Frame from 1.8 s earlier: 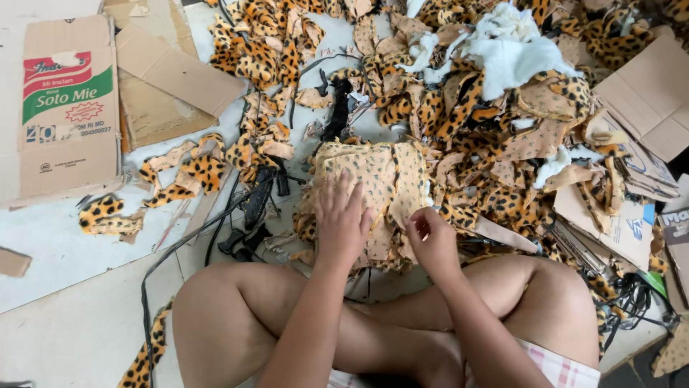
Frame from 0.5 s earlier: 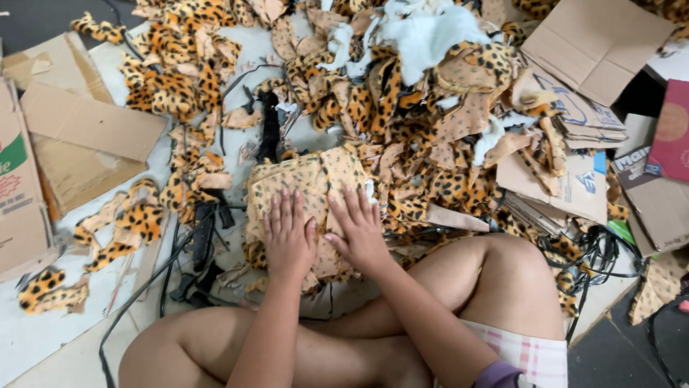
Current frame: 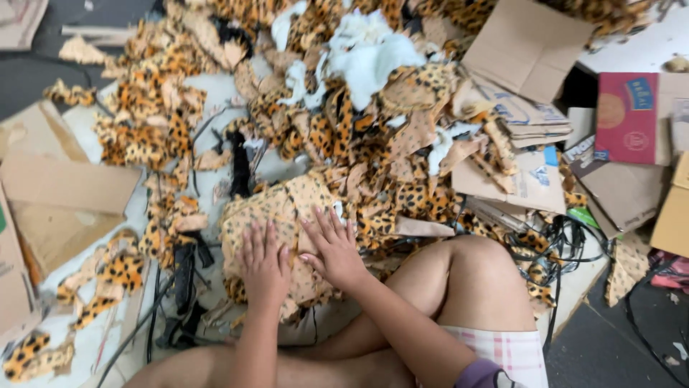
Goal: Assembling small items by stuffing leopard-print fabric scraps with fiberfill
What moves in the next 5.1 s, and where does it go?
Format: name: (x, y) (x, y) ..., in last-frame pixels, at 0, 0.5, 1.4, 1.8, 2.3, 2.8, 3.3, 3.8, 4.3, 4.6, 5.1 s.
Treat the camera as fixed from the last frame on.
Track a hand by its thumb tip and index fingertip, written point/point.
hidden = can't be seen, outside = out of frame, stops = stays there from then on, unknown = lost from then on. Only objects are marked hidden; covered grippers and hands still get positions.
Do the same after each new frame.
long leopard-print fabric piece: hidden hidden hidden hidden (402, 171) (407, 185) (370, 179) (307, 204) (311, 233) (358, 212) (404, 199)
left hand: (286, 247)/(269, 221) (409, 231)/(406, 202) (387, 201)/(398, 206) (404, 214)/(395, 208) (384, 202)/(386, 197) (375, 182)/(401, 180) (364, 177)/(374, 172) (264, 223)/(282, 202) (238, 264)/(228, 254) (295, 237)/(276, 222) (384, 187)/(367, 157)
right hand: (298, 257)/(299, 221) (413, 208)/(414, 185) (427, 190)/(430, 186) (400, 184)/(404, 170) (430, 168)/(431, 166) (388, 203)/(389, 200) (430, 162)/(420, 183) (363, 202)/(352, 194) (367, 207)/(366, 200) (405, 181)/(406, 180) (428, 127)/(433, 111)

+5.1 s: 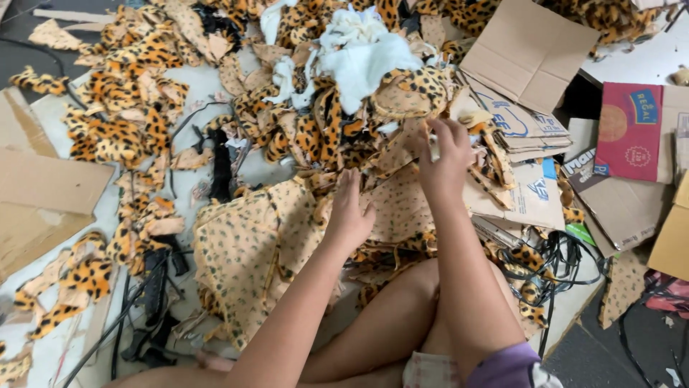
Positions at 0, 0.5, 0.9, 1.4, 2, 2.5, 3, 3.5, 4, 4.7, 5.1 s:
small rounded leopard-print fabric piece: (401, 149) (402, 130) (372, 175) (290, 281) (287, 293) (280, 293) (278, 286) (278, 286) hidden hidden hidden
cardboard sheet with QR code and blue logo: (515, 194) (515, 194) (515, 194) (515, 194) (515, 194) (515, 194) (515, 194) (515, 194) (515, 194) (511, 193) (500, 202)
left hand: (372, 204)/(355, 169) (399, 114)/(383, 132) (346, 162)/(347, 166) (269, 296)/(257, 269) (258, 299)/(247, 289) (263, 269)/(249, 241) (262, 268)/(248, 239) (257, 265)/(244, 235) (475, 252)/(491, 215) (452, 191)/(436, 198) (460, 208)/(442, 180)
right hand: (422, 140)/(429, 123) (407, 167)/(402, 167) (390, 179)/(398, 180) (312, 257)/(314, 248) (311, 288)/(313, 276) (281, 280)/(275, 266) (271, 277)/(263, 246) (276, 281)/(270, 243) (472, 209)/(474, 189) (469, 219)/(489, 191) (503, 204)/(517, 190)

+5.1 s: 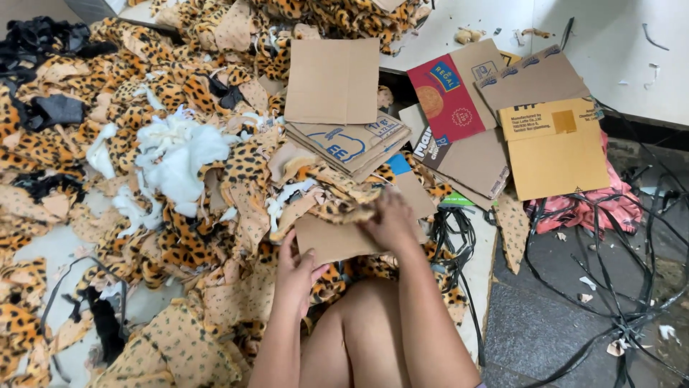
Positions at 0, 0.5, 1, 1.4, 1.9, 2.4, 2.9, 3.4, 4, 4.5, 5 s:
cardboard sheet with QR code and blue logo: (361, 219) (418, 224) (350, 189) (182, 285) outside outside outside stops
left hand: (312, 253)/(292, 232) (365, 261)/(346, 244) (310, 222)/(300, 216) (123, 376)/(96, 367) outside outside outside/(150, 381) outside/(149, 383) outside/(150, 378) outside/(151, 375) outside/(143, 377)
right hand: (357, 223)/(369, 202) (459, 220)/(474, 184) (395, 190)/(422, 160) (257, 280)/(263, 232) (215, 382)/(216, 336) outside outside/(149, 373) outside/(150, 373) outside/(150, 369) outside/(152, 367) outside/(140, 369)

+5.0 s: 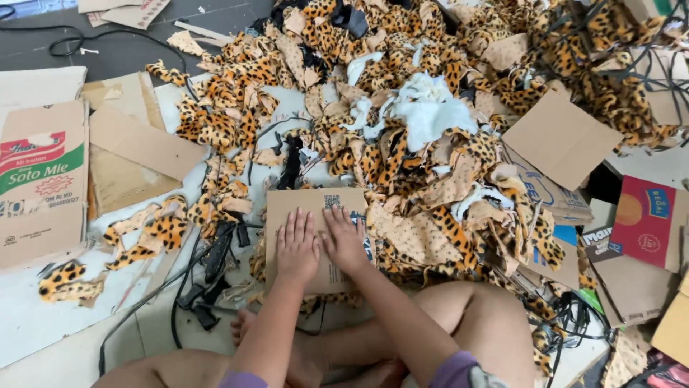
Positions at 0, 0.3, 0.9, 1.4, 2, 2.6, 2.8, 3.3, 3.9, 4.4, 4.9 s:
long leopard-print fabric piece: (409, 235) (417, 236) (349, 223) (333, 241) (322, 249) (317, 251) (317, 249) (324, 243) (322, 241) (324, 243) (333, 242)
left hand: (315, 242)/(311, 215) (322, 244)/(314, 219) (334, 252)/(318, 228) (315, 245)/(313, 219) (319, 253)/(306, 219) (287, 246)/(281, 234) (292, 283)/(273, 274) (288, 269)/(286, 265) (285, 263)/(281, 259) (295, 266)/(283, 246) (322, 280)/(308, 251)
right hand: (322, 234)/(323, 209) (364, 229)/(381, 215) (327, 257)/(317, 248) (316, 259)/(334, 233) (315, 260)/(318, 229) (309, 251)/(321, 225) (310, 252)/(323, 225) (314, 256)/(319, 226) (315, 240)/(329, 210) (310, 244)/(328, 214) (312, 246)/(322, 217)

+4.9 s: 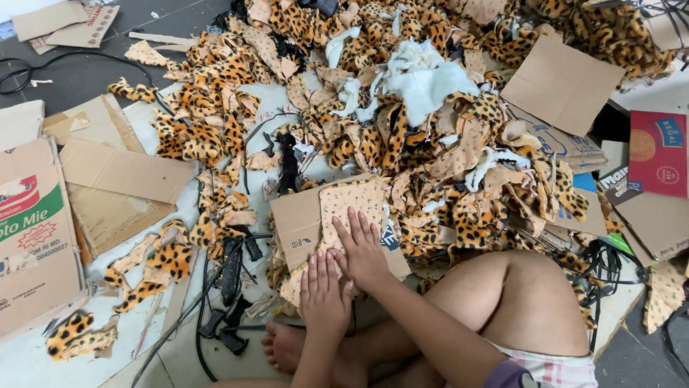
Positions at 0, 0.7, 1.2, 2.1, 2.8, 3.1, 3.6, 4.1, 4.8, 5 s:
squarish leopard-print fabric piece: hidden hidden hidden hidden hidden (386, 165) (416, 187) (362, 218) (318, 229) (314, 228)
left hand: (350, 283)/(329, 255) (348, 259)/(328, 235) (337, 236)/(311, 220) (340, 219)/(324, 195) (364, 160)/(366, 148) (371, 142)/(370, 127) (377, 177)/(367, 166) (320, 249)/(360, 249) (302, 243)/(286, 247) (292, 241)/(287, 238)
right hand: (331, 249)/(335, 217) (341, 227)/(344, 196) (351, 229)/(363, 201) (352, 211)/(347, 194) (383, 160)/(374, 143) (387, 140)/(388, 135) (423, 183)/(422, 162) (385, 217)/(383, 186) (332, 218)/(317, 212) (330, 211)/(314, 206)

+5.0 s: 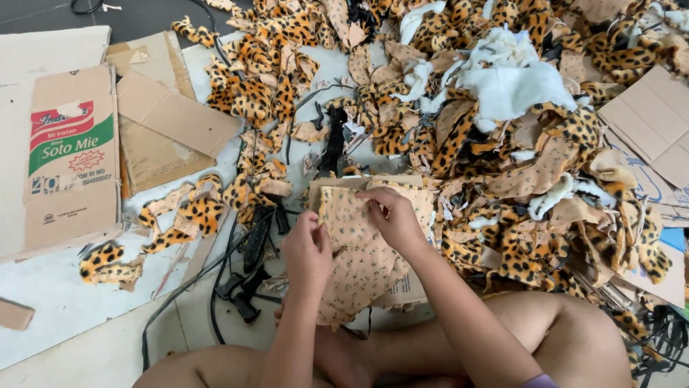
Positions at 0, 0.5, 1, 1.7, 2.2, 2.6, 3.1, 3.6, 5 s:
squarish leopard-print fabric piece: (350, 217) (339, 208) (340, 205) (349, 201) stops
white fiberfill sheet: (515, 88) (515, 88) (515, 88) (515, 88) (515, 88) (514, 85) (524, 97) (468, 227) (394, 232)
left hand: (324, 226)/(320, 222) (316, 219)/(320, 209) (338, 225)/(336, 209) (356, 236)/(351, 205) (378, 209)/(369, 190) (503, 137)/(507, 124) (510, 126)/(507, 120) (479, 184)/(476, 170) (384, 260)/(358, 248)
right hand: (371, 203)/(356, 194) (364, 191)/(353, 185) (350, 225)/(349, 199) (359, 235)/(362, 206) (405, 204)/(409, 175) (525, 117)/(522, 83) (523, 145)/(535, 108) (524, 219)/(521, 202) (429, 249)/(433, 245)

